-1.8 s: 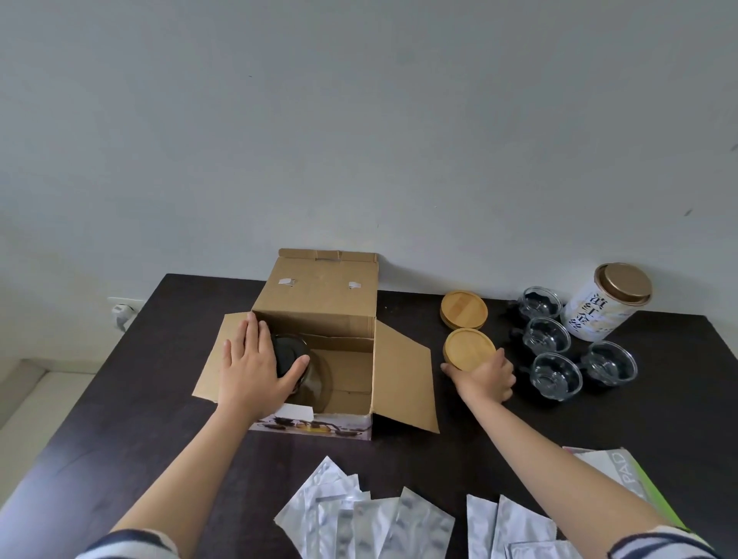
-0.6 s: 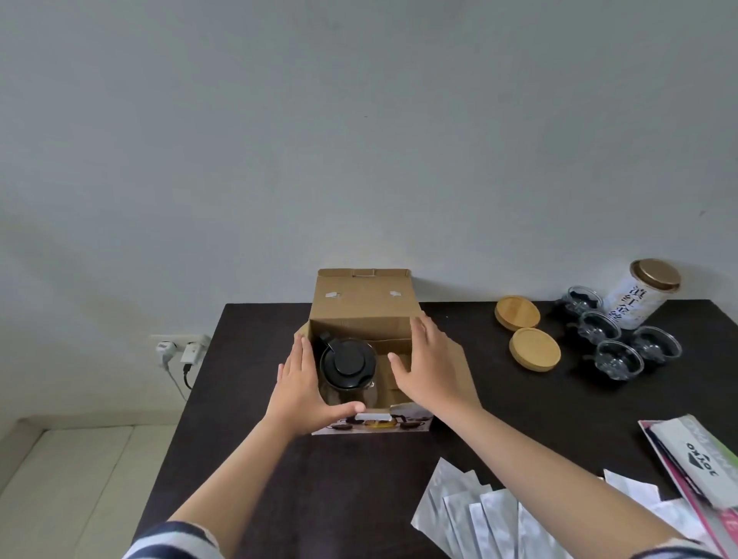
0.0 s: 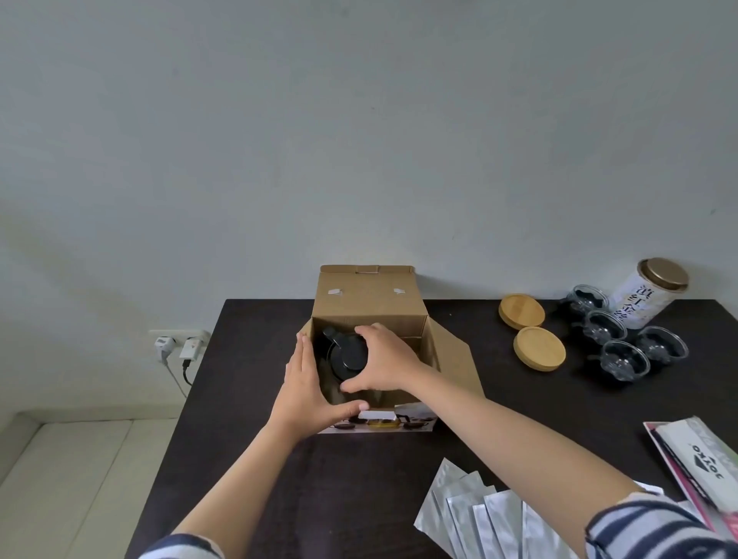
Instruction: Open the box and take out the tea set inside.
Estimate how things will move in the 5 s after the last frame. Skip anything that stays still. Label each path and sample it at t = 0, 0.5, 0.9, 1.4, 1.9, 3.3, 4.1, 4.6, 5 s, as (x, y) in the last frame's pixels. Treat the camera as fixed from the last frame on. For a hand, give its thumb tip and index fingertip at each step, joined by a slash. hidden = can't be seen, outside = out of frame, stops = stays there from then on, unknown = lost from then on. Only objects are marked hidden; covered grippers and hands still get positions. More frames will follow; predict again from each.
glass teapot with black lid: (349, 365) (466, 294) (478, 322) stops
left hand: (371, 404)/(308, 328) (371, 400)/(307, 330) (373, 397)/(308, 329) (372, 396)/(310, 328) (371, 400)/(310, 328) (352, 414)/(323, 360) (355, 417)/(344, 374) (358, 414)/(325, 366) (350, 409)/(311, 356)
right hand: (341, 384)/(354, 326) (467, 290)/(490, 259) (463, 320)/(488, 290) (472, 315)/(483, 285) (479, 400)/(497, 417) (396, 417)/(409, 390) (408, 299)/(414, 314) (413, 302)/(414, 305) (393, 320)/(411, 293)

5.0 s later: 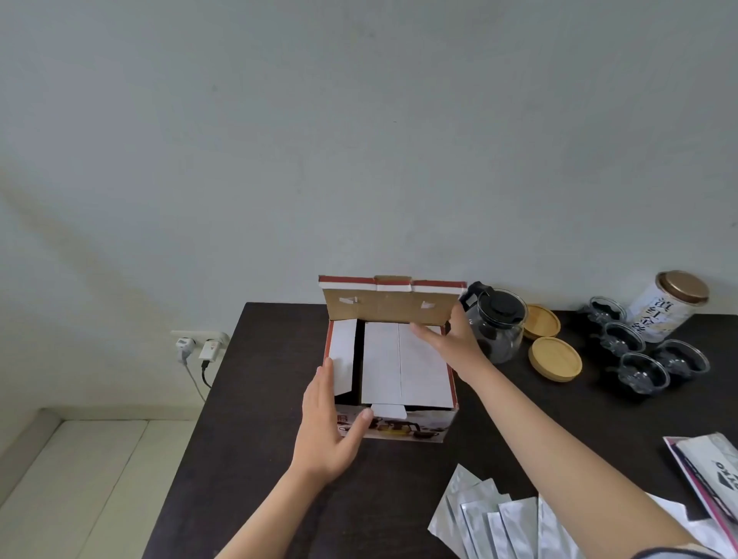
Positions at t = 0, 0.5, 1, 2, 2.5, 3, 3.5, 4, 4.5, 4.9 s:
red cardboard tea set box: (390, 375) (390, 378) (389, 377) (384, 375) (385, 375) (384, 376) (383, 372) (392, 314) stops
left hand: (369, 407)/(331, 356) (343, 364)/(320, 335) (344, 396)/(329, 351) (343, 401)/(338, 366) (353, 407)/(338, 363) (353, 405)/(337, 363) (353, 404)/(324, 360) (367, 333)/(336, 300) (373, 328)/(328, 298) (436, 394)/(387, 370)
right hand: (410, 324)/(428, 298) (428, 379)/(448, 332) (431, 403)/(435, 360) (413, 414)/(424, 372) (390, 422)/(391, 410) (392, 420)/(396, 404) (390, 404)/(443, 361) (400, 327)/(433, 298) (406, 328)/(455, 293) (484, 379)/(498, 349)

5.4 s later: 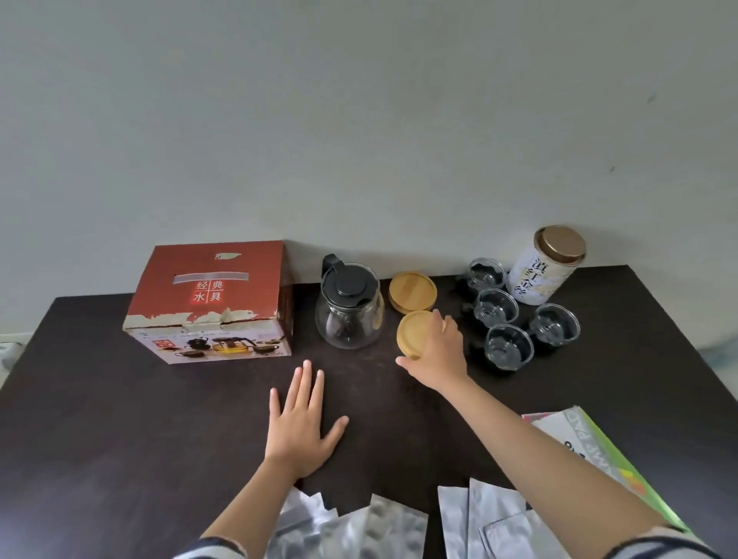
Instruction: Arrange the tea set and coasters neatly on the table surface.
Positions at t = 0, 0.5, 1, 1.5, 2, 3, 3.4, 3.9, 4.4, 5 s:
round bamboo coaster: (420, 332) (402, 340) (385, 343) stops
round bamboo coaster: (413, 290) (413, 290) (413, 290) (413, 290) (413, 290) (386, 294) (426, 288) (431, 292) (430, 296) (424, 296)
round bamboo coaster: hidden hidden hidden (412, 305) (412, 305) (386, 305) (381, 300) stops
right hand: (396, 357)/(437, 309) (384, 363)/(418, 319) (366, 369)/(396, 321) (439, 374)/(427, 305) (417, 349)/(426, 303) (370, 316)/(395, 277) (423, 318)/(417, 267) (433, 317)/(427, 286) (424, 320)/(423, 285) (417, 317)/(419, 288)

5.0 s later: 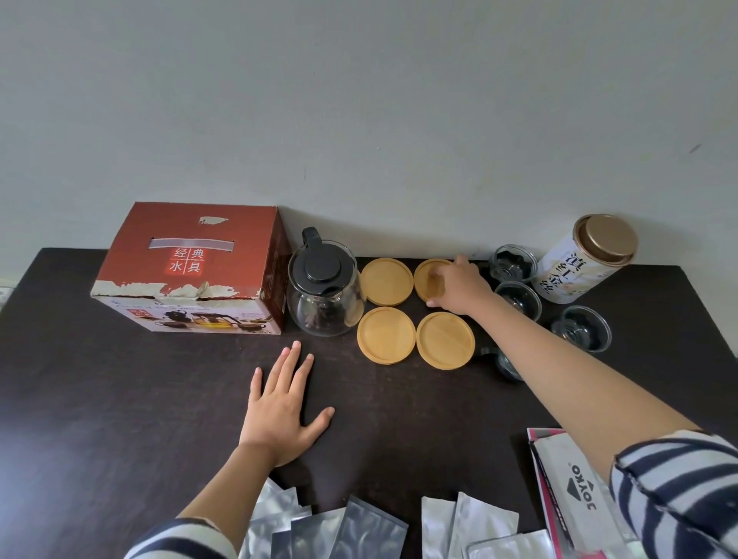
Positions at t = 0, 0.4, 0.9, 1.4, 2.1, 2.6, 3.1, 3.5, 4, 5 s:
glass cup with black handle: (512, 264) (512, 264) (510, 264) (508, 259) (424, 257) (385, 269) stops
glass cup with black handle: (519, 301) (519, 301) (519, 301) (519, 301) (519, 301) (519, 301) (519, 301) (511, 310) (493, 288) (448, 271)
right hand: (426, 303)/(433, 271) (426, 302)/(435, 277) (501, 266)/(524, 256) (484, 261)/(512, 258) (401, 263)/(436, 248) (362, 272)/(395, 244) (468, 283)/(497, 266) (493, 312)/(528, 285) (482, 308)/(497, 263) (456, 306)/(462, 248)

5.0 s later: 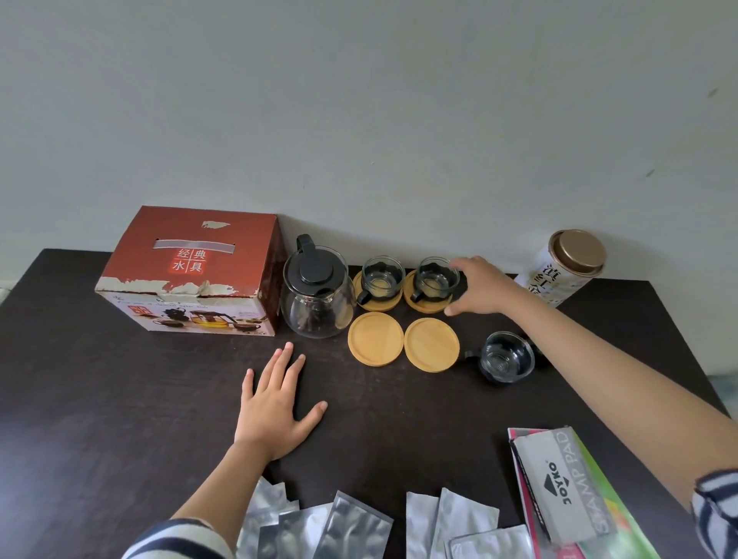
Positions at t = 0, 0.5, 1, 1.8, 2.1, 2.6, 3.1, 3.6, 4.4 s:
glass cup with black handle: (506, 357) (501, 359) (421, 337) (384, 333) stops
glass cup with black handle: (557, 341) (557, 341) (557, 341) (557, 341) (557, 341) (541, 344) (465, 336) (441, 336) (437, 338)
right hand: (444, 312)/(450, 259) (492, 382)/(496, 320) (423, 360)/(411, 302) (393, 362)/(386, 300) (500, 325)/(527, 303) (512, 335)/(549, 326) (436, 327)/(474, 309) (415, 327)/(452, 307) (416, 334)/(444, 309)

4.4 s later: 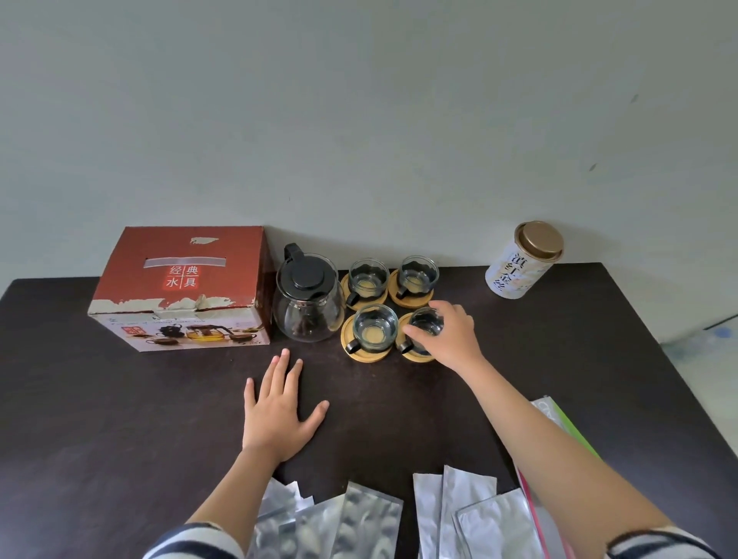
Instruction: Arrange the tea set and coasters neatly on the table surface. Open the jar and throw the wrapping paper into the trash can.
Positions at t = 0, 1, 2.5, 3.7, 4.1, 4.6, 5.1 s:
round gold tin lid: (540, 240) (540, 240) (550, 320) stops
bunch of silver foil sachets: (326, 522) (326, 522) (326, 522) (326, 522) (326, 522) (324, 539) (332, 540)
bunch of silver foil sachets: (470, 515) (470, 515) (470, 515) (470, 515) (470, 515) (426, 512) (397, 506)
left hand: (324, 399)/(298, 358) (537, 368)/(502, 329) (547, 283)/(509, 251) (536, 380)/(500, 364) (405, 518)/(383, 497) outside/(296, 549) outside/(267, 537)
right hand: (406, 327)/(429, 302) (543, 291)/(555, 273) (545, 326)/(557, 302) (556, 403)/(567, 363) (475, 528)/(490, 475) outside/(437, 542) (429, 548)/(469, 510)

